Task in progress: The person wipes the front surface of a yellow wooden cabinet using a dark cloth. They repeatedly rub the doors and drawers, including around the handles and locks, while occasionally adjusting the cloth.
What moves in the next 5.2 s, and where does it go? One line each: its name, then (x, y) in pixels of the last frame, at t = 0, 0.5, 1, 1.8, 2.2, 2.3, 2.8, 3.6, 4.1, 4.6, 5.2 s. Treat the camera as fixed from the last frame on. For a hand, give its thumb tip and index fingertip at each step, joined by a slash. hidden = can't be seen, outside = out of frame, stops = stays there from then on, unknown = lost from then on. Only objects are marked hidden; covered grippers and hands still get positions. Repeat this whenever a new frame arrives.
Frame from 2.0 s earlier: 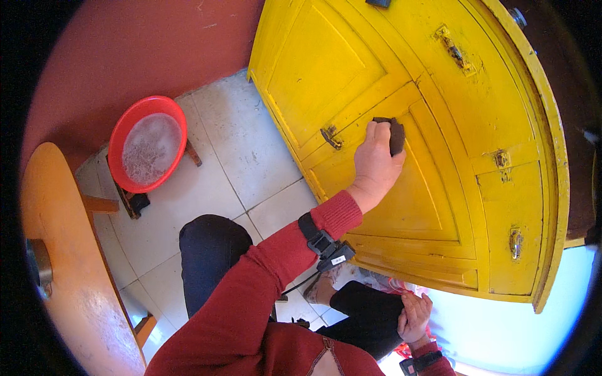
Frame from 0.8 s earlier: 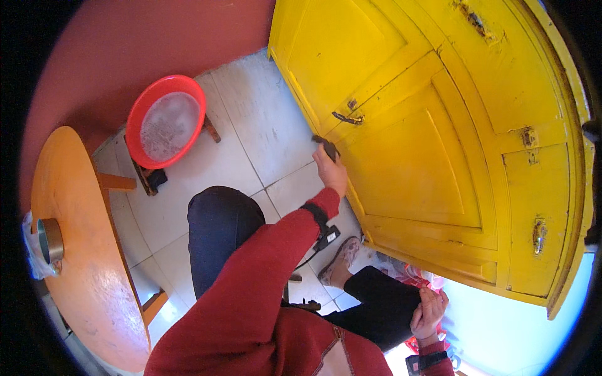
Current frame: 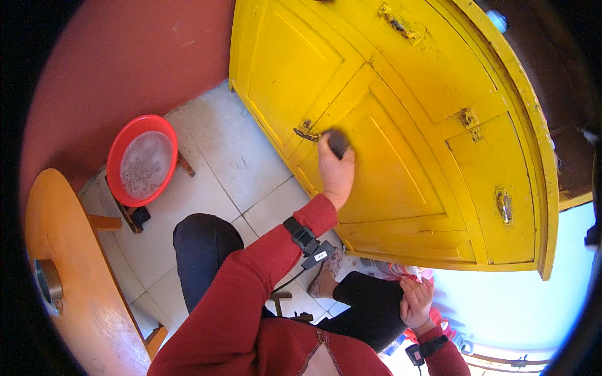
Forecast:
dark brown cloth: (337, 144) (352, 99) (382, 118) (428, 214) (358, 183) (346, 116) (353, 111) (316, 164) (321, 205) (338, 216) (381, 204)
left hand: (347, 146)/(331, 131) (357, 109)/(349, 86) (384, 132)/(390, 102) (409, 215)/(425, 200) (356, 186)/(358, 169) (350, 133)/(345, 113) (360, 128)/(357, 107) (320, 174)/(312, 156) (323, 212)/(316, 202) (344, 226)/(341, 225) (386, 211)/(378, 200)

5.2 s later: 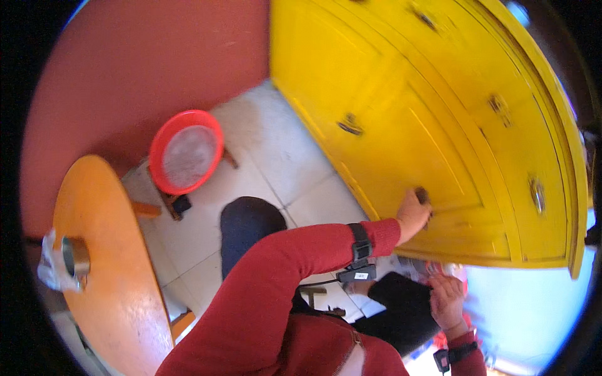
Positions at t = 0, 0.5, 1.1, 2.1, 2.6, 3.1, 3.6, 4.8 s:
dark brown cloth: (422, 198) (403, 229) (425, 237) (391, 218) (434, 236) (435, 234) (546, 219) (561, 216)
left hand: (427, 206)/(420, 194) (410, 235)/(399, 229) (400, 146)/(401, 143) (401, 147)/(406, 146) (383, 138)/(389, 139) (379, 145)/(384, 148) (388, 150)/(393, 154) (399, 173)/(402, 177)
right hand: (435, 292)/(436, 275) (393, 239)/(399, 229) (430, 233)/(430, 228) (398, 217)/(398, 213) (442, 233)/(443, 229) (444, 233)/(446, 228) (542, 247)/(555, 223) (564, 238)/(571, 220)

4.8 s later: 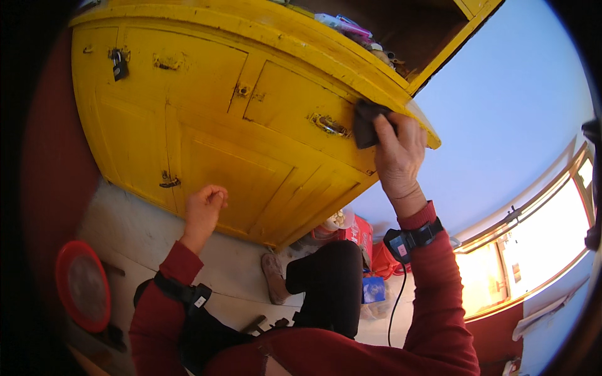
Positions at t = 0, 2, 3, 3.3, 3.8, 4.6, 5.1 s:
dark brown cloth: (369, 123) (406, 101) (409, 104) (406, 104) (305, 43) (283, 29) (389, 87)
right hand: (389, 134)/(381, 118) (413, 98)/(410, 87) (398, 122)/(402, 90) (393, 122)/(401, 89) (293, 69)/(303, 27) (288, 26)/(284, 24) (402, 89)/(393, 83)

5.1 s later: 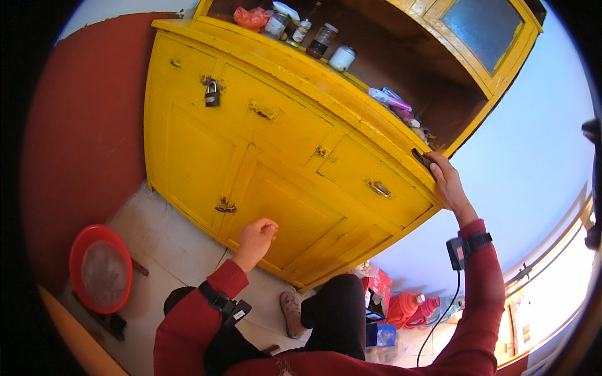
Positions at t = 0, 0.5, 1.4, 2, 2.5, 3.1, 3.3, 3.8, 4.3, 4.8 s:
dark brown cloth: (423, 161) (392, 163) (385, 155) (384, 154) (322, 109) (238, 59) (228, 55) (230, 51) (236, 48) (247, 48)
left hand: (272, 226)/(276, 228) (269, 226)/(273, 227) (282, 229)/(285, 231) (289, 231)/(285, 233) (294, 230)/(283, 237) (290, 228)/(280, 235) (283, 227)/(272, 234) (278, 226)/(271, 231) (276, 223)/(269, 229) (271, 220)/(265, 226)
right hand: (432, 163)/(426, 157) (394, 171)/(399, 142) (390, 155)/(397, 128) (387, 153)/(395, 127) (326, 104)/(329, 77) (238, 52)/(243, 39) (229, 45)/(231, 35) (233, 46)/(234, 31) (242, 41)/(237, 25) (256, 39)/(245, 21)

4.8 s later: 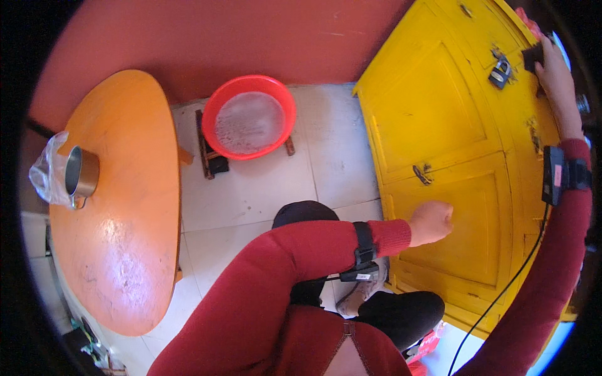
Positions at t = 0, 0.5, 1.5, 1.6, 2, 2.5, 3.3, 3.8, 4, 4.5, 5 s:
dark brown cloth: (533, 59) (540, 72) (564, 136) (565, 144) (569, 159) (569, 159) (565, 160) (559, 280) (525, 287) (476, 228) (460, 226)
left hand: (450, 225)/(441, 224) (451, 226)/(440, 226) (448, 222)/(438, 222) (448, 221)/(436, 222) (447, 221)/(436, 222) (446, 222)/(436, 222) (442, 224)/(427, 221) (441, 225)/(426, 222) (454, 229)/(439, 231) (466, 216)/(465, 218) (466, 208)/(463, 203)
right hand: (543, 58)/(540, 32) (552, 74)/(550, 48) (574, 137)/(578, 109) (576, 147)/(580, 120) (579, 163)/(586, 135) (569, 164)/(585, 137) (568, 168)/(579, 147) (560, 283)/(580, 266) (525, 286)/(546, 269) (487, 224)/(478, 200) (477, 230)/(469, 220)

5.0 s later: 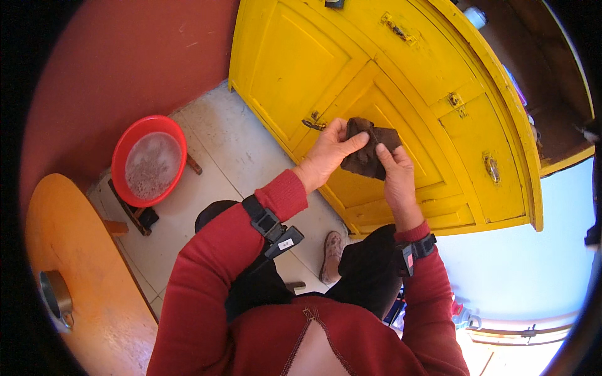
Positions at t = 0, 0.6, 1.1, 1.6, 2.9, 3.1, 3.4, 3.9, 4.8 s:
dark brown cloth: (370, 149) (355, 141) (375, 153) (338, 178) outside outside outside (458, 19) (505, 80)
left hand: (362, 130)/(360, 127) (361, 138)/(358, 129) (358, 140)/(359, 125) (351, 163)/(356, 152) outside outside outside (451, 35)/(454, 7) (498, 102)/(511, 85)
right hand: (388, 143)/(376, 138) (377, 151)/(394, 132) (407, 146)/(396, 138) (340, 182)/(346, 156) (363, 187)/(369, 163) (349, 198)/(350, 175) (357, 205)/(362, 181) (361, 207)/(366, 186) (350, 206)/(351, 186)

